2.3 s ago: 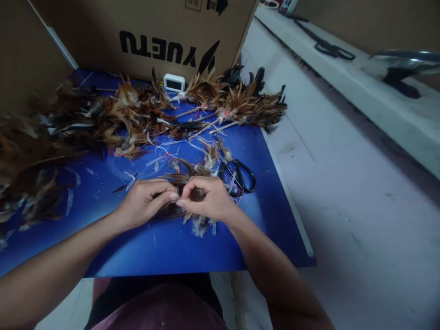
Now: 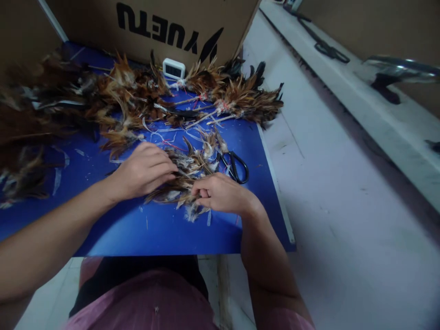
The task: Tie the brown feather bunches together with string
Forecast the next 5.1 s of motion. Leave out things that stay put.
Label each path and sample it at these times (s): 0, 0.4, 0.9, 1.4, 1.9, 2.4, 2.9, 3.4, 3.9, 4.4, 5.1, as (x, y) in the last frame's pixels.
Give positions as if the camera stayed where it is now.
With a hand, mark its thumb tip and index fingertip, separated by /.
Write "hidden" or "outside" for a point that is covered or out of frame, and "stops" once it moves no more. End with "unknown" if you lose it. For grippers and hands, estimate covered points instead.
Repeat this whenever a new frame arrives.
small brown feather bunch with white down: hidden hidden hidden hidden (169, 170) (164, 151) (160, 149) (162, 149) (164, 148) (174, 161) (177, 166)
left hand: (172, 179)/(177, 175) (172, 179)/(176, 177) (168, 165)/(176, 164) (187, 178)/(184, 168) (179, 172)/(179, 174) (168, 156)/(161, 164) (166, 153)/(161, 161) (167, 154)/(162, 163) (168, 156)/(163, 163) (178, 169)/(173, 177) (181, 173)/(180, 177)
right hand: (202, 199)/(195, 200) (199, 191)/(199, 195) (202, 170)/(200, 173) (203, 169)/(203, 174) (198, 170)/(199, 174) (221, 160)/(217, 159) (204, 169)/(201, 168) (203, 168)/(201, 169) (214, 163)/(212, 164) (201, 165)/(205, 166) (191, 172)/(195, 172)

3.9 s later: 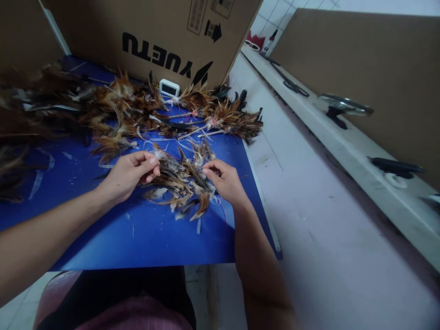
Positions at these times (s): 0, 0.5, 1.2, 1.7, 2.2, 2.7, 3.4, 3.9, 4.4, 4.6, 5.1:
small brown feather bunch with white down: (158, 154) (166, 166) (170, 171) (173, 174) (177, 177) (178, 180) (180, 182) (173, 170) (151, 150) (152, 150) (168, 170)
left hand: (161, 161)/(155, 168) (170, 173)/(165, 182) (173, 177)/(171, 182) (174, 182)/(174, 186) (175, 183)/(171, 186) (176, 183)/(167, 185) (177, 185)/(173, 185) (171, 177)/(166, 177) (157, 157)/(150, 159) (158, 159)/(151, 160) (170, 176)/(166, 177)
right hand: (204, 170)/(203, 171) (192, 170)/(196, 172) (183, 176)/(187, 177) (178, 178)/(181, 179) (175, 180)/(179, 181) (172, 185)/(177, 182) (174, 182)/(174, 182) (180, 180)/(181, 176) (165, 206)/(166, 206) (170, 196)/(170, 201) (189, 172)/(195, 169)

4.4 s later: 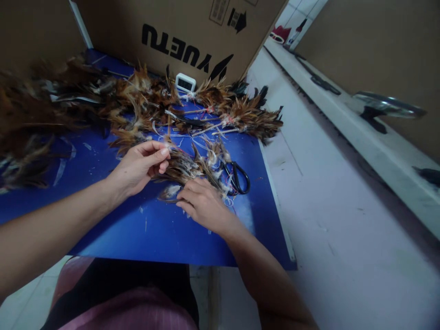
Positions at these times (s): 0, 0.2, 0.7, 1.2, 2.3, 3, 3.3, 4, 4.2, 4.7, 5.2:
small brown feather bunch with white down: (168, 145) (169, 145) (183, 167) (188, 173) (196, 179) (197, 181) (197, 176) (160, 129) (160, 124) (159, 127) (172, 140)
left hand: (174, 152)/(166, 154) (174, 154)/(167, 155) (186, 173)/(180, 173) (190, 178)/(183, 180) (190, 181)/(184, 180) (191, 184)/(187, 185) (191, 182)/(185, 185) (165, 143)/(159, 148) (163, 144)/(159, 148) (162, 143)/(159, 150) (173, 154)/(169, 161)
right hand: (177, 203)/(178, 202) (184, 193)/(183, 198) (206, 170)/(212, 167) (210, 168)/(216, 162) (195, 178)/(194, 176) (195, 181)/(192, 178) (195, 179)/(195, 174) (182, 186)/(177, 188) (174, 191)/(171, 192) (175, 189)/(175, 194) (185, 175)/(188, 164)

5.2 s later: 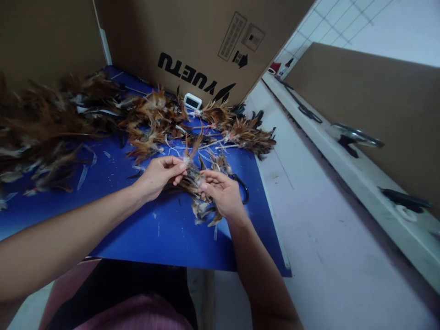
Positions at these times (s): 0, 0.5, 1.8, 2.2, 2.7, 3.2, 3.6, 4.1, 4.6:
small brown feather bunch with white down: (190, 155) (199, 173) (199, 178) (198, 173) (173, 129) (175, 138) (178, 142) (188, 149) (193, 158)
left hand: (192, 167)/(185, 172) (199, 181)/(192, 186) (200, 186)/(196, 191) (198, 178)/(191, 183) (176, 145)/(168, 149) (177, 149)/(172, 153) (181, 153)/(174, 157) (187, 163)/(181, 165) (192, 171)/(186, 173)
right hand: (200, 185)/(201, 176) (207, 181)/(207, 177) (200, 185)/(202, 183) (203, 182)/(206, 177) (188, 191)/(184, 191) (192, 184)/(193, 186) (202, 179)/(203, 171) (212, 175)/(209, 172) (217, 173)/(223, 166)

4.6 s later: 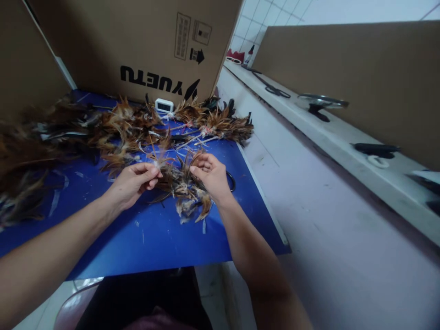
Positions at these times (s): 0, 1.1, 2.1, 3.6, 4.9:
small brown feather bunch with white down: (162, 159) (173, 174) (166, 166) (174, 175) (175, 173)
left hand: (162, 171)/(159, 175) (174, 183)/(167, 184) (167, 175)/(162, 177) (173, 185)/(171, 187) (174, 188)/(170, 193)
right hand: (190, 168)/(196, 161) (181, 174)/(183, 169) (189, 168)/(196, 159) (173, 179)/(176, 175) (179, 178)/(178, 176)

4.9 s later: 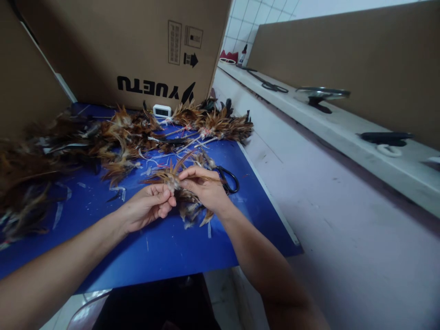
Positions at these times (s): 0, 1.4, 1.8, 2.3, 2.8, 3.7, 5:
small brown feather bunch with white down: (175, 178) (174, 176) (147, 153) (152, 156) (170, 173) (177, 191) (180, 191)
left hand: (175, 193)/(171, 198) (170, 186)/(164, 188) (150, 168)/(144, 170) (152, 169)/(148, 172) (164, 178)/(162, 183) (167, 186)/(166, 191) (168, 189)/(169, 194)
right hand: (179, 182)/(178, 180) (185, 172)/(187, 170) (185, 191)/(177, 191) (178, 192)/(177, 194) (181, 185)/(181, 188) (190, 174)/(186, 178) (184, 188)/(180, 189)

